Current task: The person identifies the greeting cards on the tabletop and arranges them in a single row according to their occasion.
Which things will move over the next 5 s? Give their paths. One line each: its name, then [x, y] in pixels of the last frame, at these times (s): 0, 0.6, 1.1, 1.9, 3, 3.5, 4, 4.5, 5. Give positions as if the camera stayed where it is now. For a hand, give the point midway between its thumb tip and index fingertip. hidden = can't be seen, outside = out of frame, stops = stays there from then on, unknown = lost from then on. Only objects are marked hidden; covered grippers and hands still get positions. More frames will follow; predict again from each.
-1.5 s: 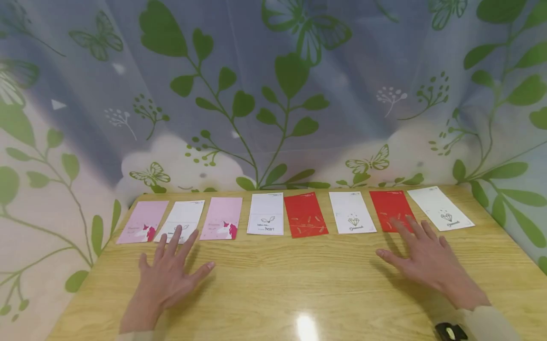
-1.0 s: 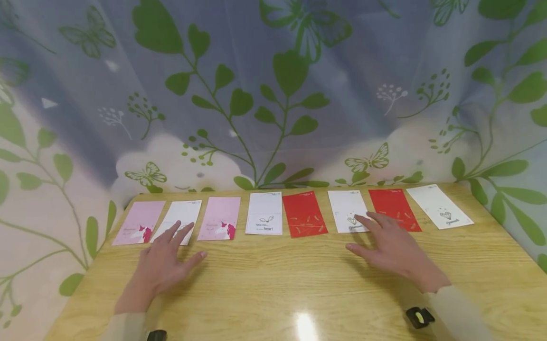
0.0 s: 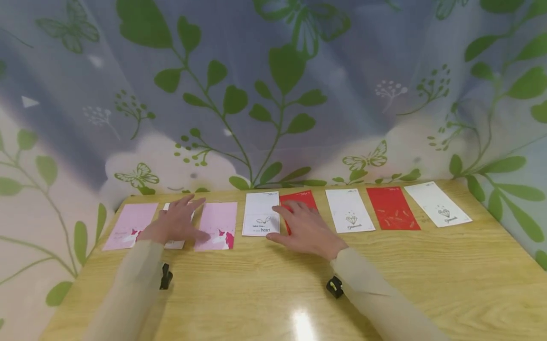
pink unicorn greeting card: [216, 225] [217, 231] [218, 230] [215, 230] [176, 270] [143, 293] [115, 302] [101, 305] [100, 305]
left hand: [212, 214] [214, 220] [213, 219] [205, 211] [169, 255] [137, 275] [111, 283] [99, 288] [108, 288]
right hand: [271, 220] [252, 220] [241, 209] [232, 206] [202, 242] [175, 260] [147, 300] [132, 308] [132, 306]

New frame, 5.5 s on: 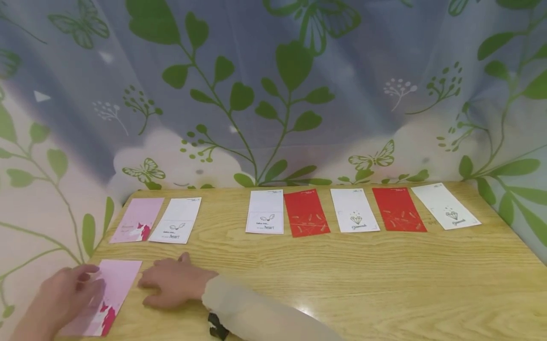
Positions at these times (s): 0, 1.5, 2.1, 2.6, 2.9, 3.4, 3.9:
pink unicorn greeting card: [104, 296] [118, 287] stops
pink unicorn greeting card: [138, 220] [138, 220] [138, 220] [139, 219] [129, 220] [117, 218] [148, 230]
left hand: [113, 270] [136, 237] [137, 236] [138, 234] [122, 228] [107, 223] [137, 234]
right hand: [147, 288] [189, 225] [193, 218] [193, 221] [189, 222] [174, 227] [181, 211]

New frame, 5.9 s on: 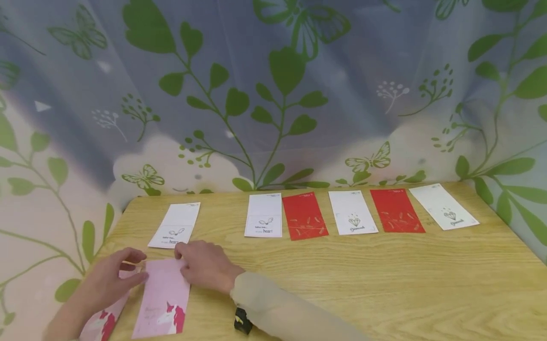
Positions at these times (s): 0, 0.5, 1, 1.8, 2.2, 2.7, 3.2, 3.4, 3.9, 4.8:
pink unicorn greeting card: [163, 296] [161, 299] [154, 297] [147, 297] [148, 298] [149, 298] [149, 298] [148, 297] [157, 297] [157, 297]
left hand: [154, 263] [135, 277] [143, 277] [142, 279] [142, 279] [143, 279] [143, 279] [140, 269] [146, 240] [167, 219]
right hand: [186, 258] [186, 264] [177, 280] [171, 279] [172, 280] [173, 281] [173, 281] [172, 274] [183, 251] [212, 227]

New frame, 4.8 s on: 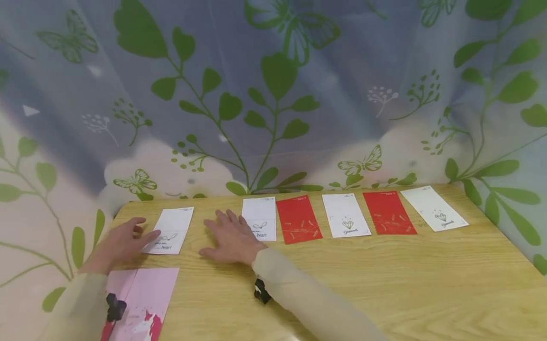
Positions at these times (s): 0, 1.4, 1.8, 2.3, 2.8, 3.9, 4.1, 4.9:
white 'take me heart' card: [169, 230] [170, 231] [171, 227] [181, 227] [197, 231] [208, 275] [207, 283] [197, 294]
left hand: [159, 224] [169, 221] [168, 211] [176, 206] [190, 211] [200, 242] [200, 249] [195, 262]
right hand: [206, 232] [211, 223] [211, 217] [213, 208] [220, 206] [225, 241] [223, 248] [217, 259]

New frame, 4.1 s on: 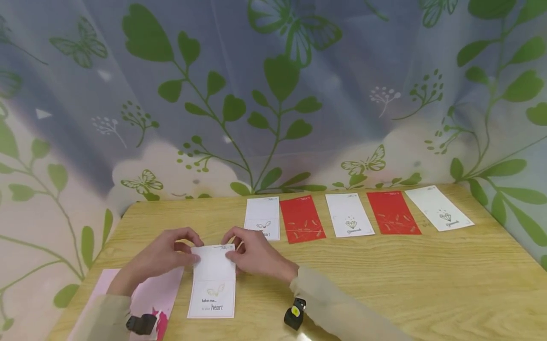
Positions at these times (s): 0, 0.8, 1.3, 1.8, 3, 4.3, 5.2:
white 'take me heart' card: [212, 280] [202, 292] stops
left hand: [205, 248] [200, 260] [200, 263] [199, 264] [209, 242] [248, 216] [248, 209]
right hand: [227, 247] [222, 258] [222, 283] [221, 289] [231, 248] [272, 210] [273, 199]

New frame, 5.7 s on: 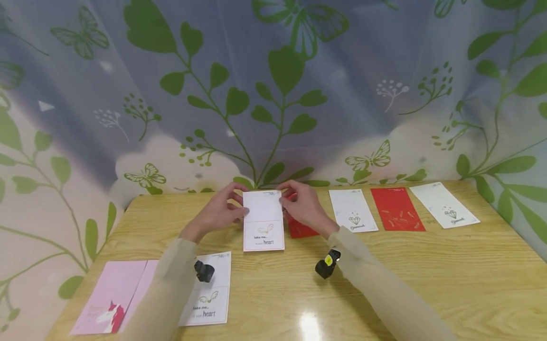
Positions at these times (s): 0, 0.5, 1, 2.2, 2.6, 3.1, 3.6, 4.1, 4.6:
white 'take me heart' card: [263, 221] [262, 228] [259, 245] [255, 278] [252, 280] [252, 281] [251, 284] stops
left hand: [250, 200] [247, 206] [243, 221] [242, 245] [241, 248] [223, 258] [224, 268] stops
right hand: [278, 194] [277, 200] [274, 214] [269, 244] [269, 247] [265, 260] [267, 271] stops

